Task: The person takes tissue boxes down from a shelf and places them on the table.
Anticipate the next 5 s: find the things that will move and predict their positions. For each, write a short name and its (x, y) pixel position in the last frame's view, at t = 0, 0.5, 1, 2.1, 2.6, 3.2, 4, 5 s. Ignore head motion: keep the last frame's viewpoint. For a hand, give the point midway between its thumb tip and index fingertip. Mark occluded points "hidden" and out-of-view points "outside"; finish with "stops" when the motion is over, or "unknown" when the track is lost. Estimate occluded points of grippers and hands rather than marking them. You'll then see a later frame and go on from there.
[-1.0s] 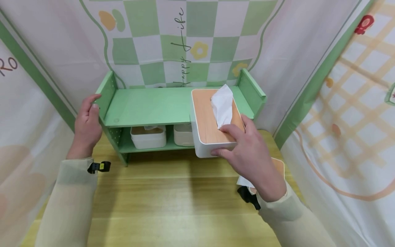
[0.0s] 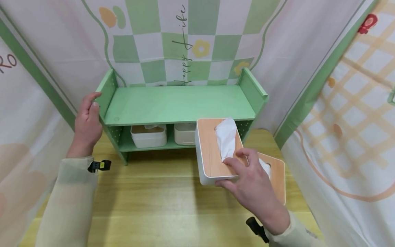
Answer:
white tissue box with orange wooden lid: (219, 150) (219, 164) (223, 173) (228, 170) (237, 172) (249, 172) (260, 170) (261, 169)
white tissue box with orange wooden lid: (273, 176) (273, 176) (273, 176) (273, 176) (271, 178) (283, 175) (295, 172) (294, 172)
right hand: (228, 175) (226, 185) (228, 190) (238, 182) (243, 187) (259, 187) (272, 185) (270, 175)

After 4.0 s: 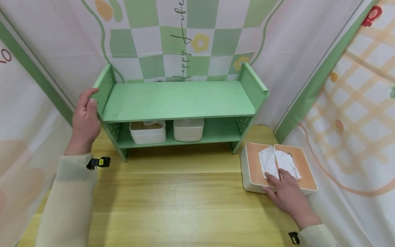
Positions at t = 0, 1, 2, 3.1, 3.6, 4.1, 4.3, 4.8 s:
right hand: (272, 181) (270, 171) (235, 147) (202, 132) (196, 129) stops

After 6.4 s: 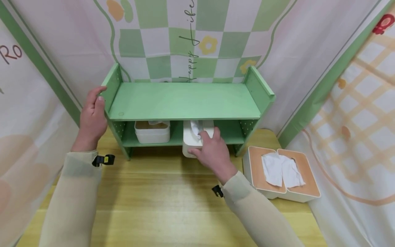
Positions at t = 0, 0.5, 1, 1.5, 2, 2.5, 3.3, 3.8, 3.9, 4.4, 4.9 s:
all-white tissue box: (197, 137) (202, 140) (207, 142) (218, 146) (226, 153) (230, 159) (232, 168) (233, 173) (233, 173) (232, 172) (233, 169)
right hand: (203, 142) (207, 150) (213, 154) (224, 163) (234, 172) (237, 178) (239, 184) (238, 187) (238, 187) (239, 186) (238, 183)

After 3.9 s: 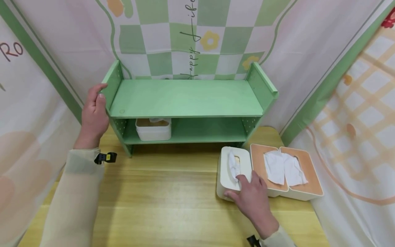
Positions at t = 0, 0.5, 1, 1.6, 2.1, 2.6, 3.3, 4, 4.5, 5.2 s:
right hand: (240, 186) (240, 185) (239, 182) (241, 183) (243, 183) (230, 165) (190, 146) (168, 134) (163, 132) (160, 129)

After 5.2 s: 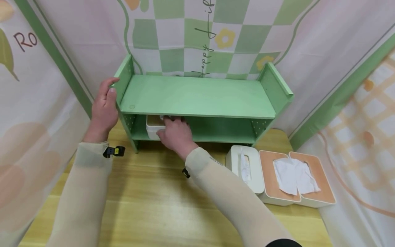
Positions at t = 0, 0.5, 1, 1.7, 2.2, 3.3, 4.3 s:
white tissue box with pale bamboo lid: (159, 128) (161, 128) (163, 129) (165, 130) (169, 131) (175, 134) (180, 136)
right hand: (169, 127) (170, 129) (168, 129) (172, 130) (176, 136) (183, 140) (187, 144)

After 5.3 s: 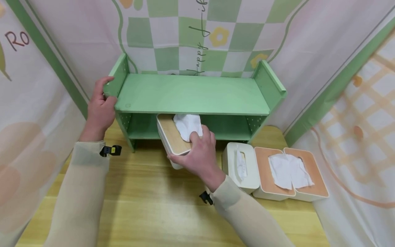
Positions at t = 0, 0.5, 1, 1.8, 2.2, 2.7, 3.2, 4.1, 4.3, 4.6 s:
white tissue box with pale bamboo lid: (180, 139) (184, 142) (192, 147) (202, 160) (205, 162) (209, 166) stops
right hand: (188, 153) (192, 159) (198, 170) (208, 187) (209, 188) (211, 185) (212, 183) (210, 184) (211, 183) (211, 180)

